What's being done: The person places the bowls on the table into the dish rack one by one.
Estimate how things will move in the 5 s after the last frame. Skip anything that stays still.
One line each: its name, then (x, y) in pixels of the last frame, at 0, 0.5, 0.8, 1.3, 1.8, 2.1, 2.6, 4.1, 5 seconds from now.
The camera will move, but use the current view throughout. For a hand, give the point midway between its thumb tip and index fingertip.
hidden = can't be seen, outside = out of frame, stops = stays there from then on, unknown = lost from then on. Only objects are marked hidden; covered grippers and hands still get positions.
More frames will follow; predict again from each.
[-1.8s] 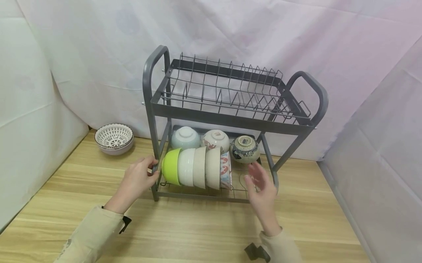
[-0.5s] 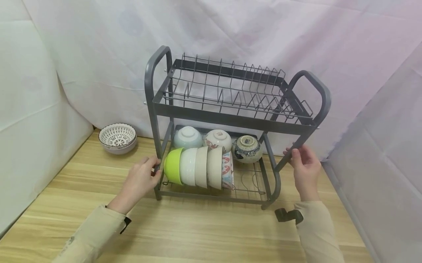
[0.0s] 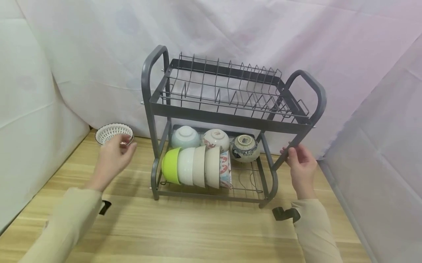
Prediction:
white bowl with black pattern: (112, 133) (112, 133) (114, 135) (115, 135) (116, 135) (116, 132) (120, 136) (172, 210) (205, 224)
left hand: (132, 142) (99, 133) (94, 139) (91, 141) (91, 136) (91, 129) (93, 128) (164, 187) (202, 199)
right hand: (291, 145) (290, 145) (290, 146) (290, 146) (290, 146) (290, 146) (290, 145) (292, 149) outside

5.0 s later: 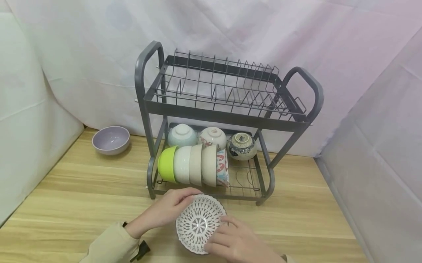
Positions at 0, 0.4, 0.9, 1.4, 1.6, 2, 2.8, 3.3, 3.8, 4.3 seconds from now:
white bowl with black pattern: (201, 224) (204, 226) (239, 196) (255, 168) (249, 167) (240, 169) (235, 169) stops
left hand: (199, 198) (202, 198) (168, 177) (151, 165) stops
right hand: (206, 262) (208, 262) (244, 224) (266, 178) (259, 171) (250, 170) (239, 174) (238, 175) (236, 176) (243, 178)

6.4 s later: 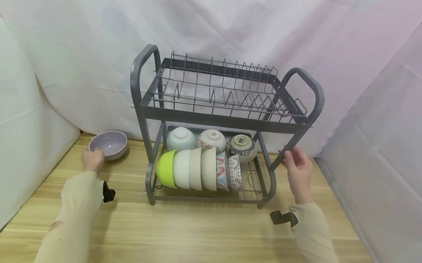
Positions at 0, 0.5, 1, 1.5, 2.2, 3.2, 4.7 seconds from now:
purple bowl: (108, 145) (108, 146) (109, 151) (104, 179) (129, 211) (181, 224) (224, 214)
left hand: (86, 151) (85, 151) (84, 149) (80, 170) (112, 192) (173, 199) (175, 189)
right hand: (286, 149) (286, 149) (286, 149) (286, 150) (286, 150) (290, 151) (234, 242)

